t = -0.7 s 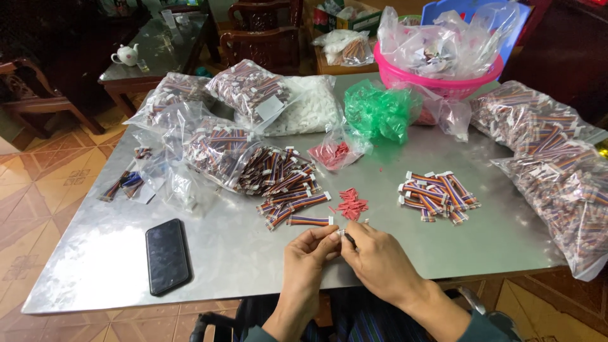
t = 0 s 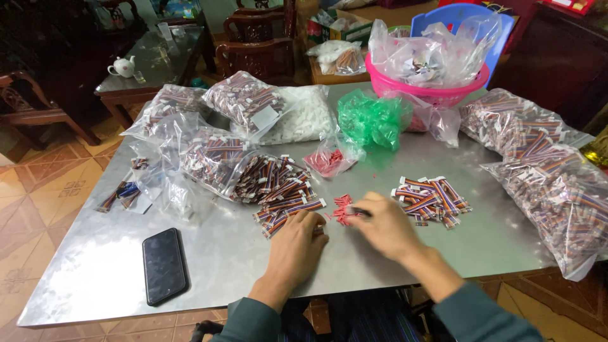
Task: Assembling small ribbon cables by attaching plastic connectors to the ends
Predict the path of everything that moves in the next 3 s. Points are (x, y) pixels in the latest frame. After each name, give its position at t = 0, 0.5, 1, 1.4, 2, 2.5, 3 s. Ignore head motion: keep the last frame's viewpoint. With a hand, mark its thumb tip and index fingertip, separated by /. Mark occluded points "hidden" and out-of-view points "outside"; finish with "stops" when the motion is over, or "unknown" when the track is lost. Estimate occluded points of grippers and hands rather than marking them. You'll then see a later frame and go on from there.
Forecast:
multicolored ribbon cable: (307, 215) (308, 207) (334, 222) (331, 233) (327, 241) (335, 238) (356, 225)
small black hand tool: (360, 212) (334, 207) (361, 235) (348, 246) (345, 251) (347, 241) (371, 232)
left hand: (324, 239)/(321, 228) (307, 221)/(304, 210) (316, 234)/(315, 225) (322, 235)/(325, 224) (323, 236)/(326, 228) (332, 238)/(333, 233) (349, 228)/(350, 224)
right hand: (347, 219)/(349, 214) (332, 210)/(334, 207) (338, 236)/(330, 226) (347, 243)/(330, 224) (327, 250)/(319, 225) (342, 241)/(354, 249) (362, 236)/(361, 226)

